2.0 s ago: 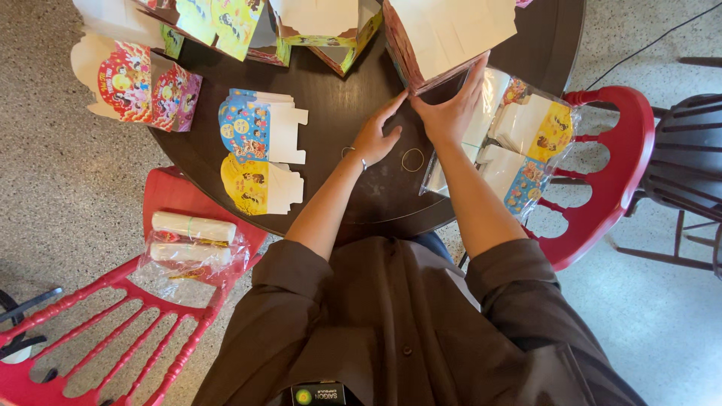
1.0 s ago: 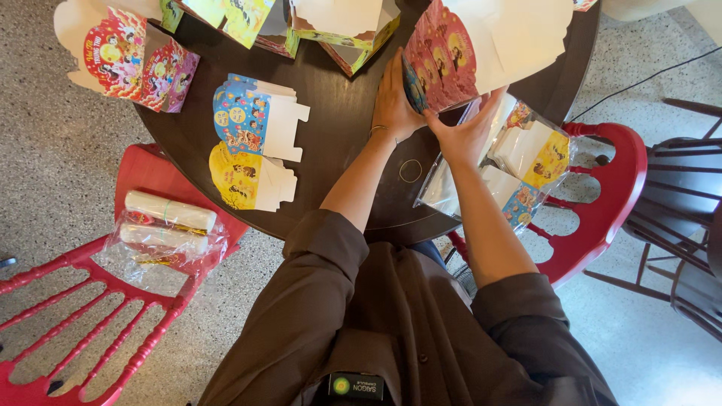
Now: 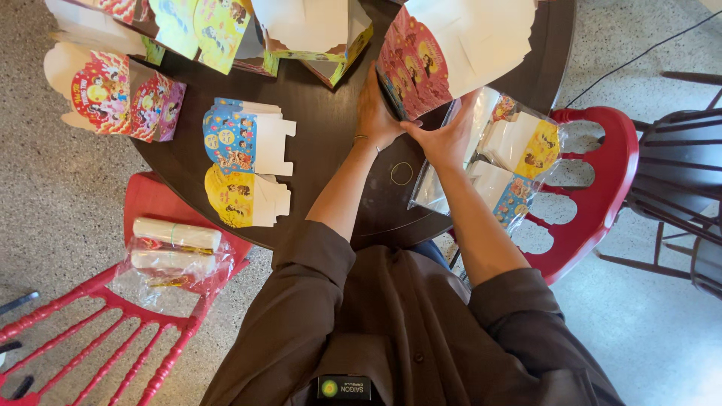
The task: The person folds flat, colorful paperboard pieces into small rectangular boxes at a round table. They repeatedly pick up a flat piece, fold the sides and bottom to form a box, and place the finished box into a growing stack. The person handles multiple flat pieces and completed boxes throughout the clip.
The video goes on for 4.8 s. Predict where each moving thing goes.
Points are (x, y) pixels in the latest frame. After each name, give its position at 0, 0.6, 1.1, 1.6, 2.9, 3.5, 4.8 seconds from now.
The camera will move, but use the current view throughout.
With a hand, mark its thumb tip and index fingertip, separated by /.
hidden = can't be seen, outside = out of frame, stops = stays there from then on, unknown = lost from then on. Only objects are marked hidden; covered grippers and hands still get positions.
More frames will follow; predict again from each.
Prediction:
tall stack of nested red paper boxes: (434, 65) (441, 60) (450, 61) (463, 69) (416, 102) stops
colorful folding paperboard box: (247, 164) (247, 164) (247, 164) (247, 164) (252, 154) (270, 167) (357, 222)
left hand: (423, 123)/(373, 60) (402, 113)/(381, 66) (398, 109)/(384, 59) (421, 116)/(394, 52) (274, 196)/(210, 174) (261, 211)/(246, 180) (321, 231)/(337, 206)
right hand: (404, 125)/(484, 82) (422, 131)/(492, 84) (441, 116)/(490, 74) (473, 102)/(495, 73) (272, 186)/(268, 159) (325, 215)/(328, 194) (399, 242)/(393, 201)

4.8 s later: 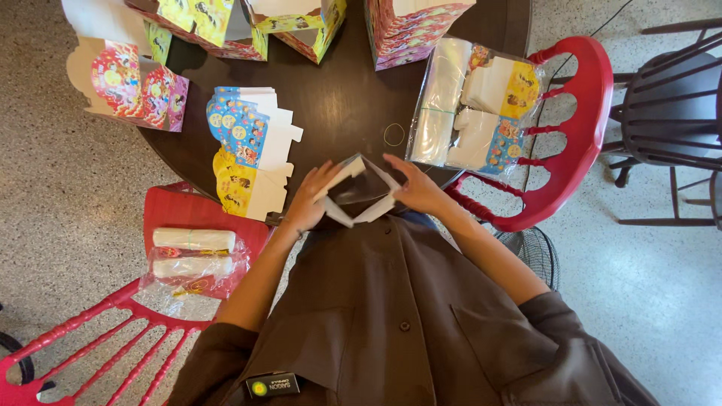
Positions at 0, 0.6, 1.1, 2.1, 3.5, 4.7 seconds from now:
colorful folding paperboard box: (359, 189) (346, 198) (336, 164) (340, 183) (341, 177) (345, 161)
left hand: (323, 192)/(336, 163) (307, 207)/(308, 200) (324, 173)/(302, 134) (333, 171)/(328, 149) (328, 178)/(306, 154) (338, 174)/(311, 149)
right hand: (400, 194)/(390, 157) (381, 192)/(375, 187) (365, 178)/(384, 136) (355, 168)/(351, 150) (357, 175)/(374, 183) (360, 172)/(363, 177)

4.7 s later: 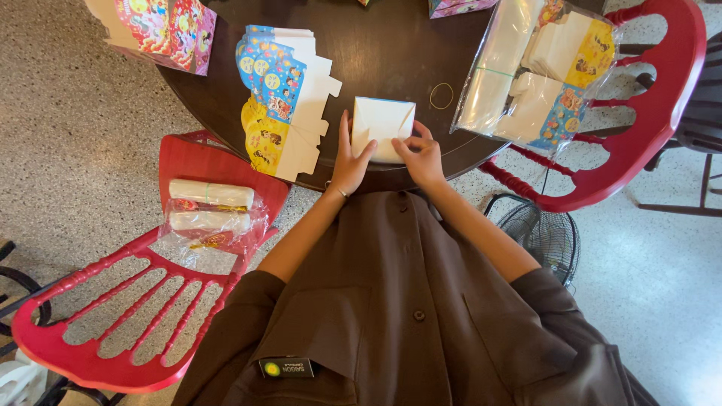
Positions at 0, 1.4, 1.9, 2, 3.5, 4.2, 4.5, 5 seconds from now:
tall stack of nested red paper boxes: (460, 7) (460, 7) (460, 7) (460, 7) (460, 7) outside outside outside
colorful folding paperboard box: (382, 131) (398, 129) (396, 149) (402, 149) outside outside outside outside
left hand: (374, 144)/(345, 114) (395, 93)/(381, 60) (379, 130)/(378, 125) (380, 132)/(373, 120) (494, 42)/outside outside outside (329, 126)/(279, 91)
right hand: (397, 145)/(399, 150) (426, 160)/(437, 152) (414, 146)/(438, 115) (418, 148)/(438, 114) outside outside outside (519, 122)/(515, 114)

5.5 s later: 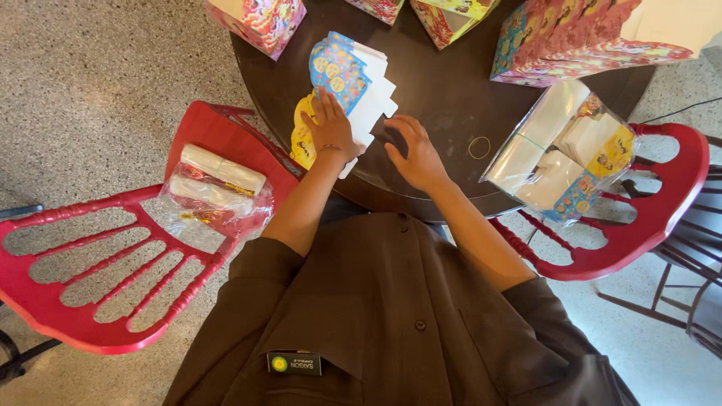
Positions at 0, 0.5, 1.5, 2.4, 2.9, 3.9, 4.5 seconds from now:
colorful folding paperboard box: (341, 118) (352, 124) (360, 132) (425, 172) (420, 173) (417, 200) (442, 192)
left hand: (361, 147)/(328, 94) (367, 158)/(336, 94) (359, 158)/(353, 116) (410, 182)/(411, 158) (396, 164)/(389, 112) (359, 190)/(393, 162) (410, 165)/(403, 137)
right hand: (389, 148)/(390, 124) (408, 174)/(411, 159) (382, 133)/(373, 139) (417, 192)/(435, 149) (425, 193)/(433, 150) (457, 193)/(432, 162) (471, 201)/(468, 186)

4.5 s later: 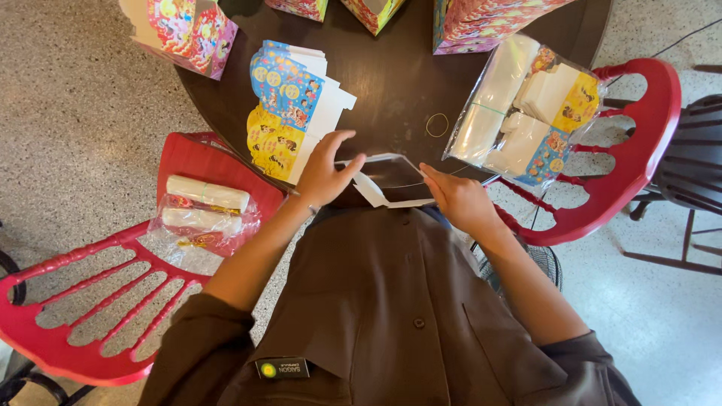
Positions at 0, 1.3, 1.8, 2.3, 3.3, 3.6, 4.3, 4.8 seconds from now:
colorful folding paperboard box: (391, 180) (404, 169) (401, 172) (405, 168) (388, 167) stops
left hand: (363, 158)/(352, 132) (374, 170)/(390, 144) (375, 179)/(386, 159) (396, 152)/(390, 138) (377, 169)/(354, 139) (374, 170)/(355, 142) (377, 177)/(351, 147) (373, 167)/(355, 143)
right hand: (429, 184)/(424, 169) (433, 175)/(436, 141) (430, 176)/(426, 155) (417, 151)/(419, 136) (398, 160)/(423, 171) (404, 170)/(417, 173) (405, 201)/(405, 179) (406, 175)/(412, 183)

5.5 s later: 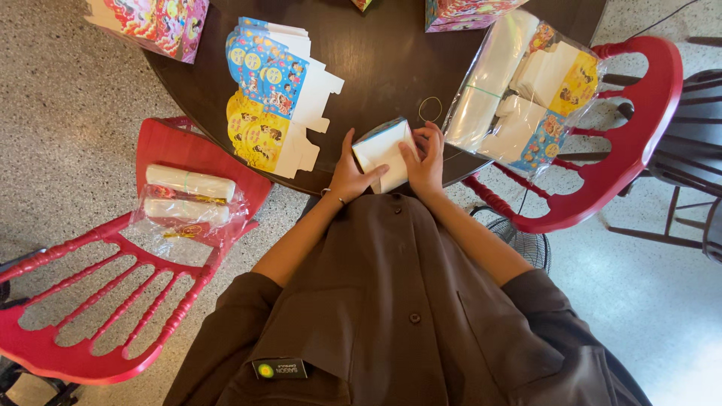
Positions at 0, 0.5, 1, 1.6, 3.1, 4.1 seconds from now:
tall stack of nested red paper boxes: (468, 14) (468, 14) (468, 14) (468, 14) outside outside
colorful folding paperboard box: (386, 155) (385, 139) (390, 143) (391, 149) outside hidden
left hand: (385, 167)/(350, 128) (364, 147)/(342, 135) (367, 117)/(374, 120) (376, 122)/(373, 116) (546, 5)/outside (319, 154)/(266, 120)
right hand: (403, 144)/(417, 131) (403, 153)/(421, 131) (400, 137)/(419, 111) (407, 140)/(421, 110) outside (323, 135)/(321, 93)

